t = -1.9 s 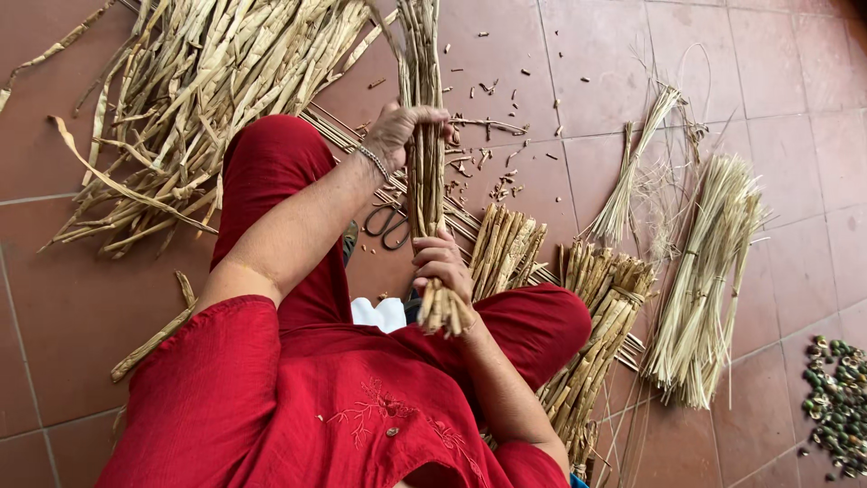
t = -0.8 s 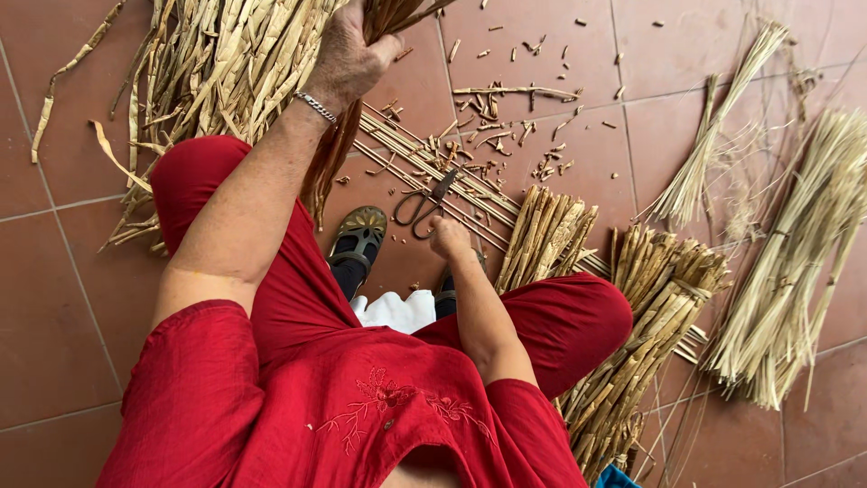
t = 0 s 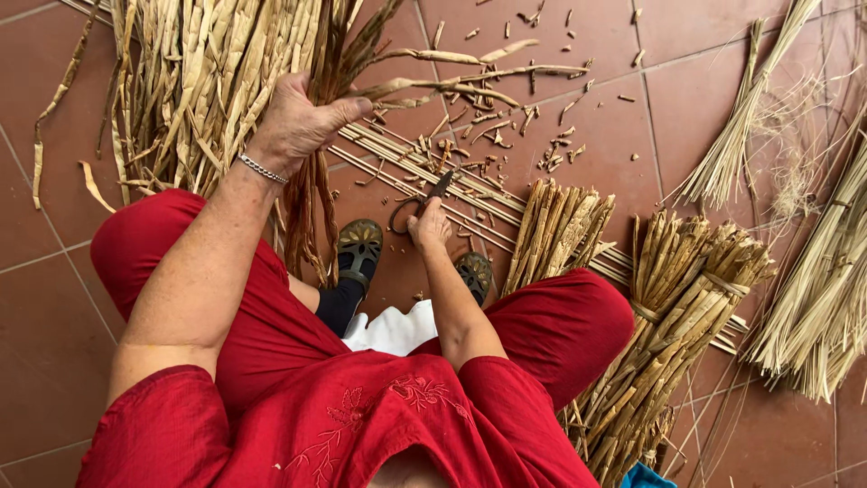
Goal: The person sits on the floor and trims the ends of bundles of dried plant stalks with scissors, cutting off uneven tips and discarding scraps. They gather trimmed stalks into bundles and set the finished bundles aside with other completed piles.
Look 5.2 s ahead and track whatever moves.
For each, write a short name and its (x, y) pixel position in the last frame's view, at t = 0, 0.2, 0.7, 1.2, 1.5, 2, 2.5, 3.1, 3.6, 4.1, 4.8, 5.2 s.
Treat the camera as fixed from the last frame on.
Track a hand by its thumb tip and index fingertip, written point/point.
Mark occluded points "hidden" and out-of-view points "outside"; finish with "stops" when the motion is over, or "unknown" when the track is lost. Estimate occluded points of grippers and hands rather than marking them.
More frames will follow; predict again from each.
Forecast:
bundle of dried stalks: (322, 106) (326, 108) (318, 118) (311, 148) (313, 157) (317, 173) (328, 176) (345, 193) (352, 207) (366, 208) (371, 208) (375, 214)
black metal scissors: (428, 201) (426, 196) (481, 166) (546, 178) (563, 203) (544, 213) (601, 202) (613, 199) (556, 208) (552, 220) (542, 207) (552, 212)
left hand: (366, 107)/(362, 94) (372, 110)/(366, 98) (362, 100)/(355, 107) (355, 144)/(346, 144) (359, 151)/(351, 151) (369, 177)/(362, 167) (370, 204)/(376, 181) (377, 224)/(380, 209) (382, 245)/(394, 224) (389, 248)/(406, 229) (400, 245)/(406, 227) (398, 250)/(407, 234)
right hand: (404, 212)/(432, 194) (407, 212)/(435, 194) (486, 157)/(466, 147) (548, 201)/(522, 167) (561, 225)/(537, 186) (555, 244)/(516, 205) (603, 228)/(590, 171) (610, 211)/(588, 185) (549, 235)/(537, 195) (522, 241)/(541, 199) (518, 239)/(530, 197) (552, 239)/(533, 209)

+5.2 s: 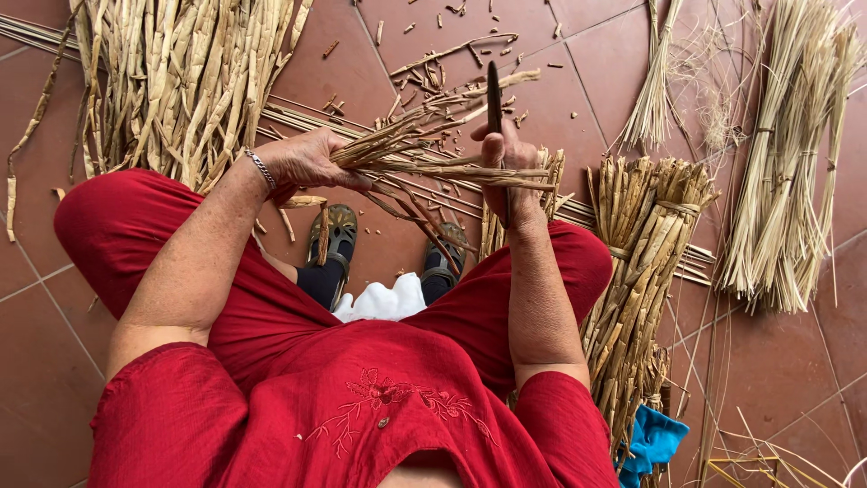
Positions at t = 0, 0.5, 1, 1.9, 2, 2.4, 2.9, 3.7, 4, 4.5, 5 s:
bundle of dried stalks: (341, 159) (313, 121) (310, 109) (422, 116) (425, 116) (509, 135) (408, 194) (419, 206) (449, 248) (464, 275) (474, 296)
black metal scissors: (496, 125) (588, 121) (597, 126) (477, 108) (484, 100) (588, 134) (535, 244) (595, 394) (620, 345) (497, 248) (509, 247)
left hand: (367, 188)/(374, 178) (347, 139)/(350, 130) (339, 86)/(342, 100) (441, 132)/(451, 73) (436, 136)/(432, 53) (374, 194)/(451, 169) (357, 102)/(369, 99) (396, 139)/(403, 140) (423, 177)/(439, 192) (434, 215)/(489, 232) (445, 231)/(486, 242)
right hand: (497, 136)/(481, 132) (598, 115)/(568, 106) (595, 112)/(576, 110) (443, 91)/(447, 80) (452, 82)/(462, 64) (517, 136)/(546, 103) (485, 277)/(496, 259) (632, 393)/(606, 385) (602, 330)/(617, 321) (460, 251)/(477, 233) (477, 245)/(494, 230)

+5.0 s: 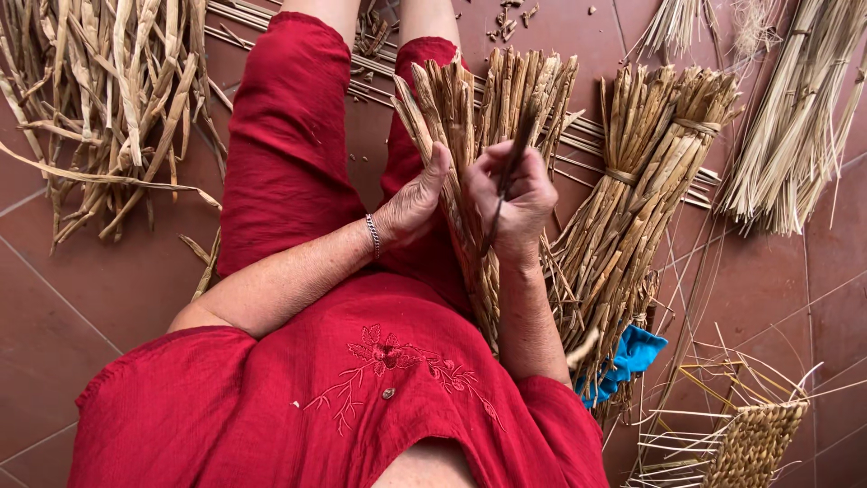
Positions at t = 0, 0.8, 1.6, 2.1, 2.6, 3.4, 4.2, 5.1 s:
bundle of dried stalks: (467, 224) (461, 222) (492, 181) hidden hidden hidden hidden hidden
black metal scissors: (509, 169) (484, 268) (503, 182) (544, 192) (534, 107) (438, 132) (483, 195) (507, 155)
left hand: (435, 151)/(480, 162) (457, 158)/(470, 155) (502, 136)/(484, 111) outside outside outside unknown
right hand: (473, 167)/(493, 149) (445, 279)/(491, 231) (495, 180)/(515, 161) (530, 180)/(546, 172) (540, 94)/(526, 87) (430, 114)/(433, 106) (491, 205)/(460, 173) (528, 160)/(487, 146)

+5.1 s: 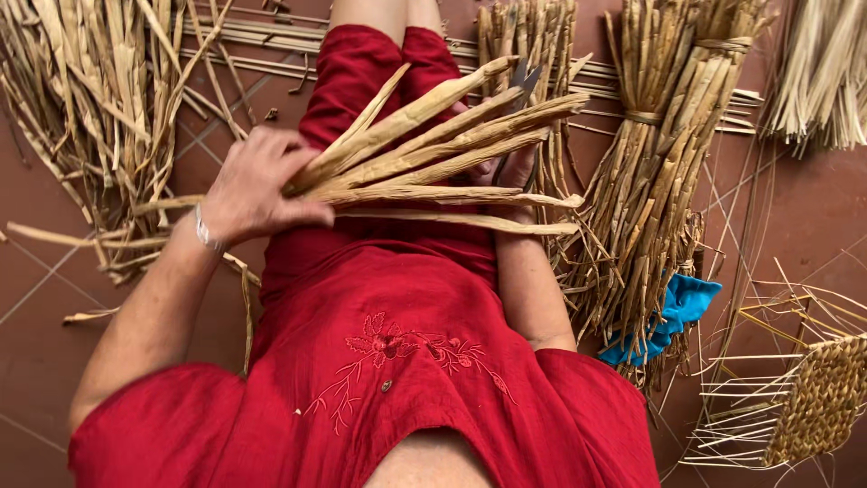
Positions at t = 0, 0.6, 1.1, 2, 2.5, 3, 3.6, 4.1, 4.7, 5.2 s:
black metal scissors: (515, 115) (523, 138) (587, 141) (499, 159) (539, 124) (475, 99) (479, 82) (465, 96) (475, 85) (442, 125)
bundle of dried stalks: (318, 190) (352, 168) (331, 152) (325, 180) (331, 123) (320, 131) (342, 153) (340, 154) (340, 154) (303, 143)
left hand: (330, 213)/(321, 150) (401, 237)/(437, 121) (372, 159)/(393, 97) (386, 207)/(429, 134) (376, 126)/(385, 74) (357, 132)/(363, 101) (380, 159)/(385, 122) (380, 163)/(386, 117) (375, 162)/(379, 133) (335, 125)/(333, 99)
right hand: (539, 117)/(493, 110) (534, 116)/(503, 117) (589, 132)/(567, 117) (484, 156)/(503, 109) (551, 124)/(529, 91) (459, 112)/(460, 67) (467, 95)/(465, 73) (449, 105)/(467, 57) (475, 96)/(450, 92) (445, 134)/(421, 110)

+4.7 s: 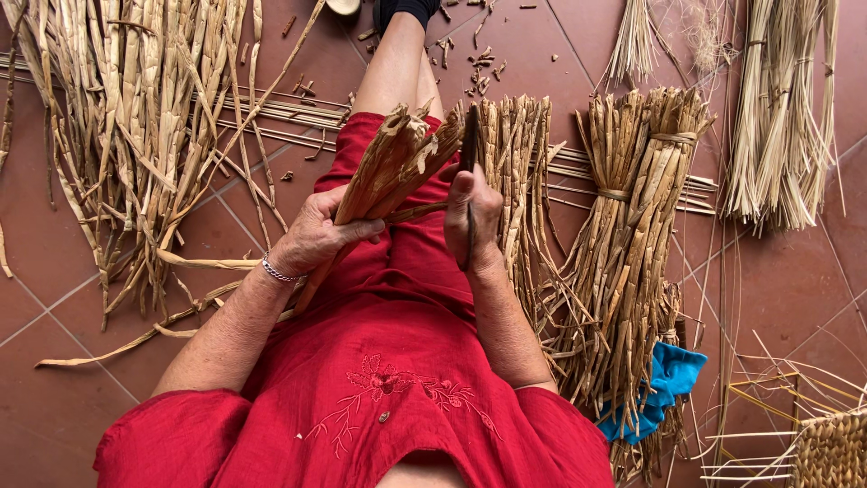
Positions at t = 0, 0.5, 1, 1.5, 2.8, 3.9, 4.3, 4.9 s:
black metal scissors: (469, 169) (439, 200) (445, 198) (444, 202) (546, 177) (440, 205) (452, 199) (459, 203)
bundle of dried stalks: (349, 220) (318, 208) (331, 214) (334, 205) (325, 221) (346, 234) (336, 227) (348, 227)
left hand: (379, 228)/(385, 203) (349, 195)/(349, 174) (366, 208)/(364, 173) (365, 202)/(357, 161) (357, 211)/(366, 201) (381, 231)/(394, 199) (370, 220)/(379, 202) (381, 232)/(393, 204)
right hand: (468, 178)/(448, 174) (442, 206)/(422, 187) (439, 206)/(423, 194) (445, 209)/(422, 204) (580, 192)/(528, 159) (423, 214)/(430, 192) (447, 211)/(436, 207) (451, 218)/(442, 195)

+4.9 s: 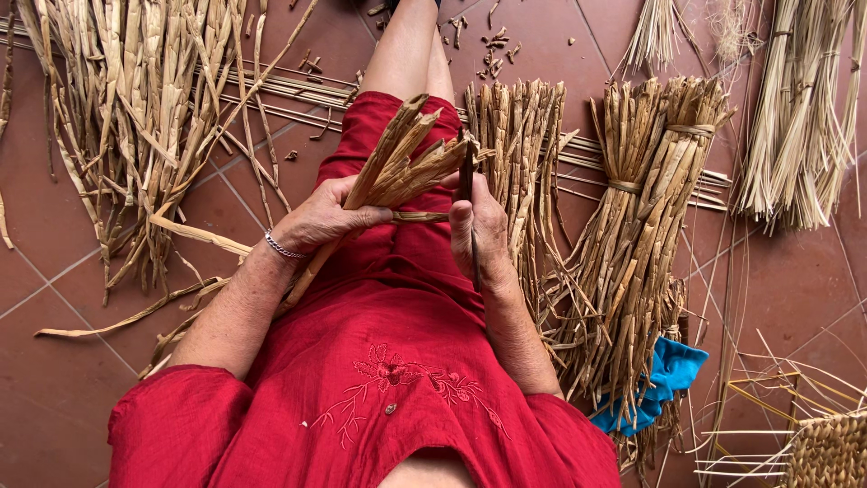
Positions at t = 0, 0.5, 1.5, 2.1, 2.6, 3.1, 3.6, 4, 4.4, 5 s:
black metal scissors: (467, 190) (522, 184) (515, 184) (496, 209) hidden hidden hidden hidden hidden hidden
bundle of dried stalks: (352, 210) (339, 208) (341, 221) (307, 205) (313, 190) (323, 214) (309, 215) (323, 205) (332, 212) (328, 212)
left hand: (386, 216)/(399, 188) (373, 212)/(384, 190) (387, 231)/(385, 166) (344, 204)/(337, 165) (357, 191)/(356, 159) (373, 231)/(377, 170) (354, 228)/(376, 159) (366, 199)/(365, 146) (385, 241)/(379, 144) (386, 215)/(386, 164)
right hand: (459, 205)/(450, 181) (538, 191)/(493, 178) (482, 174)/(488, 167) (473, 210)/(483, 187) (433, 198)/(427, 200) (518, 139)/(467, 100) (469, 178)/(427, 132) (494, 190)/(482, 139) (441, 198)/(470, 134) (443, 195)/(454, 146)

